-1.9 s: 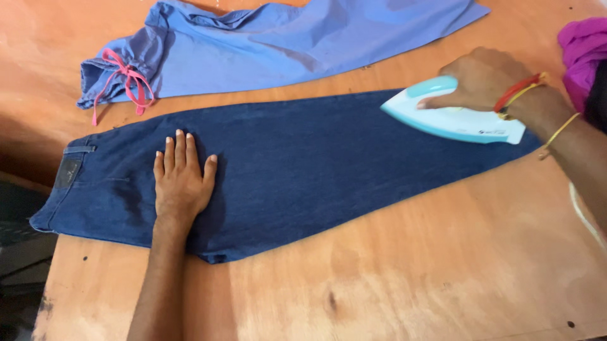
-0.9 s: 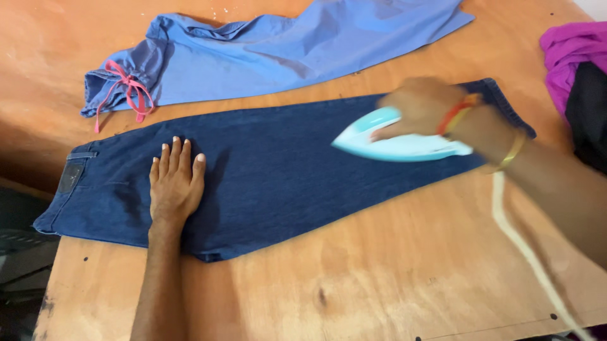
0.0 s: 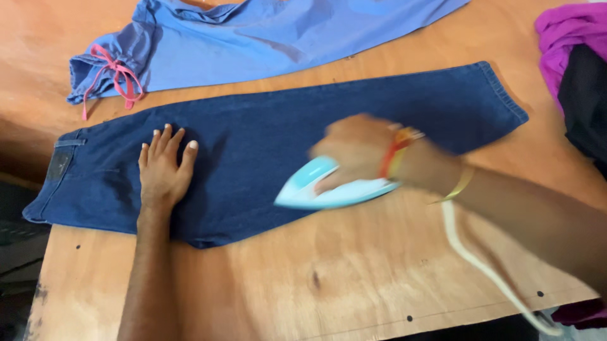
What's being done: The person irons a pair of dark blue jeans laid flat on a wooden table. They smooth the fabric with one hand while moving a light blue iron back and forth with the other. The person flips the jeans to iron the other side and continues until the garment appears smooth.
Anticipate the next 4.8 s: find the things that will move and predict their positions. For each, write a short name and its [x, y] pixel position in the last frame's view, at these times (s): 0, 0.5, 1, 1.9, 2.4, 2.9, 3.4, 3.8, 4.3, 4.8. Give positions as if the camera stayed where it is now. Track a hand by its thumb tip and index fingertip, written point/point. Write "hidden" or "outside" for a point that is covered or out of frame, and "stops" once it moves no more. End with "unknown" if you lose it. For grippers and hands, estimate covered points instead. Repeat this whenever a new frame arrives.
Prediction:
left hand: [194, 146]/[185, 132] [239, 221]/[230, 208] [211, 237]/[201, 227] [211, 240]/[207, 227] [273, 115]/[275, 110] [304, 126]/[289, 96] [273, 121]/[253, 93] [270, 119]/[246, 93] stops
right hand: [321, 191]/[328, 163] [420, 126]/[446, 98] [421, 127]/[447, 100] [420, 127]/[445, 104] [304, 136]/[323, 110] [413, 79]/[445, 61] [304, 106]/[330, 82] [313, 96]/[336, 72] [399, 86]/[421, 64] [359, 165]/[369, 136]

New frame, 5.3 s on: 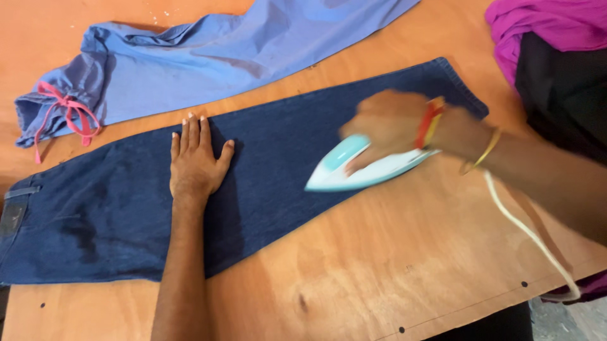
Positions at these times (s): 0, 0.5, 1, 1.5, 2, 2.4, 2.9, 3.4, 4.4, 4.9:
left hand: [232, 141]/[200, 116] [233, 143]/[204, 117] [233, 142]/[203, 116] [233, 143]/[203, 118] [232, 143]/[203, 118] [232, 143]/[202, 118] [207, 147]/[189, 123] [164, 159]/[142, 138] [148, 173]/[134, 147] [148, 174]/[119, 148]
right hand: [349, 174]/[356, 143] [362, 161]/[375, 137] [383, 127]/[395, 100] [355, 114]/[376, 96] [319, 99]/[350, 89] [309, 147]/[331, 121] [257, 143]/[287, 123] [211, 147]/[239, 118] [312, 128]/[336, 104] [137, 149]/[155, 127]

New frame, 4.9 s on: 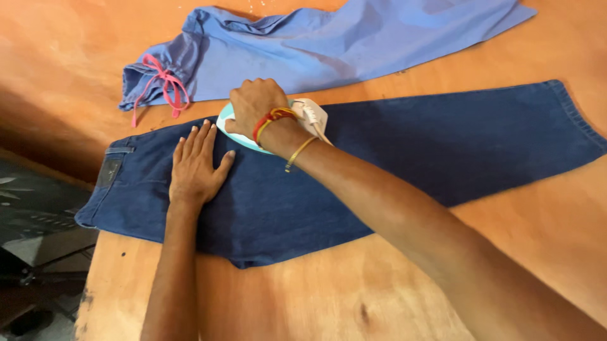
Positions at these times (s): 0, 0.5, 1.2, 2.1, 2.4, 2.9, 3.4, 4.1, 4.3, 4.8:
left hand: [231, 153]/[210, 125] [224, 148]/[208, 123] [223, 148]/[206, 122] [225, 149]/[209, 125] [224, 150]/[208, 124] [220, 154]/[199, 120] [216, 151]/[198, 119] [220, 152]/[210, 125] [211, 148]/[209, 126] [208, 148]/[207, 127]
right hand: [230, 128]/[247, 110] [363, 136]/[378, 107] [343, 187]/[354, 156] [487, 128]/[510, 100] [412, 141]/[434, 116] [218, 136]/[234, 117] [381, 125]/[402, 99] [363, 138]/[383, 111] [274, 164]/[294, 138] [367, 167]/[378, 139]

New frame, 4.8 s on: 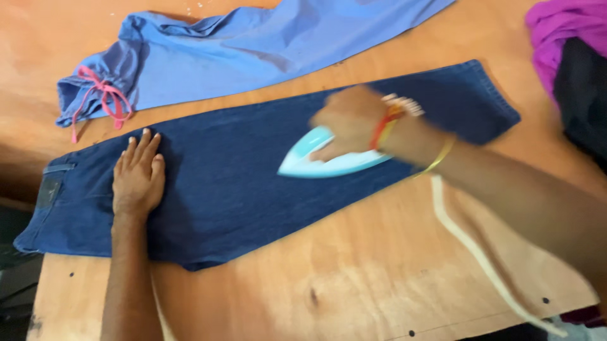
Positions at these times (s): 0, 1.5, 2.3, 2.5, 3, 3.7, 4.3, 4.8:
left hand: [159, 157]/[157, 135] [171, 156]/[157, 133] [127, 154]/[126, 139] [130, 156]/[134, 141] [154, 181]/[131, 154] [153, 185]/[128, 158] [141, 184]/[125, 159] [143, 175]/[129, 158]
right hand: [317, 160]/[326, 131] [419, 123]/[445, 103] [145, 142]/[158, 122] [151, 153]/[167, 128] [350, 120]/[370, 100] [231, 176]/[254, 148] [181, 173]/[197, 144] [454, 56]/[488, 35]

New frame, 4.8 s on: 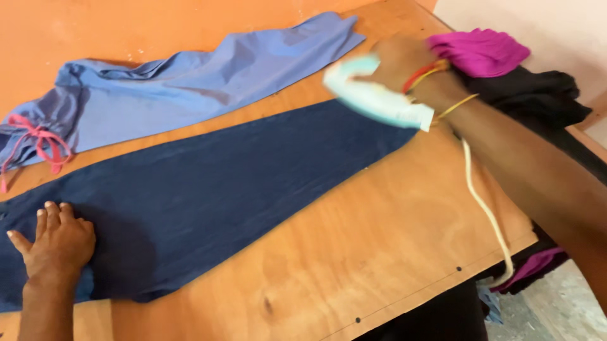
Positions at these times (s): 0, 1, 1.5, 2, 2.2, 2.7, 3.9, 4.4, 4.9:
dark blue jeans: [213, 199] [246, 185] [234, 181] [196, 106] [217, 126] [228, 183] [214, 179] stops
left hand: [79, 216]/[62, 200] [149, 169]/[138, 166] [119, 180]/[99, 172] [35, 238]/[33, 217] [28, 276]/[36, 248] [78, 299]/[80, 276] [121, 201]/[90, 182] [114, 206]/[86, 185] [118, 203]/[85, 183]
right hand: [354, 80]/[377, 62] [418, 60]/[442, 38] [398, 96]/[393, 80] unknown

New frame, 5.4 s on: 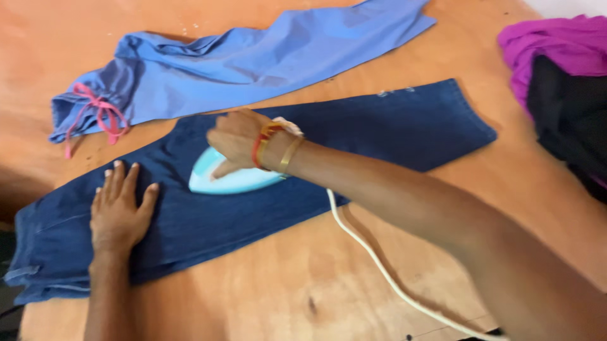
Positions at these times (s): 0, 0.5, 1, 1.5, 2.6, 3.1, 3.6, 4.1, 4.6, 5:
left hand: [156, 188]/[133, 165] [156, 188]/[134, 166] [153, 188]/[131, 166] [154, 188]/[133, 165] [153, 171]/[164, 152] [154, 170]/[163, 154] [169, 171]/[164, 150] [213, 152]/[201, 129] [213, 155]/[189, 124] [211, 155]/[196, 130]
right hand: [219, 177]/[233, 146] [388, 124]/[407, 98] [228, 210]/[242, 177] [339, 183]/[340, 152] [196, 184]/[217, 154] [193, 163]/[216, 138] [305, 129]/[323, 104] [368, 117]/[393, 95] [209, 129]/[230, 105] [338, 114]/[357, 90]

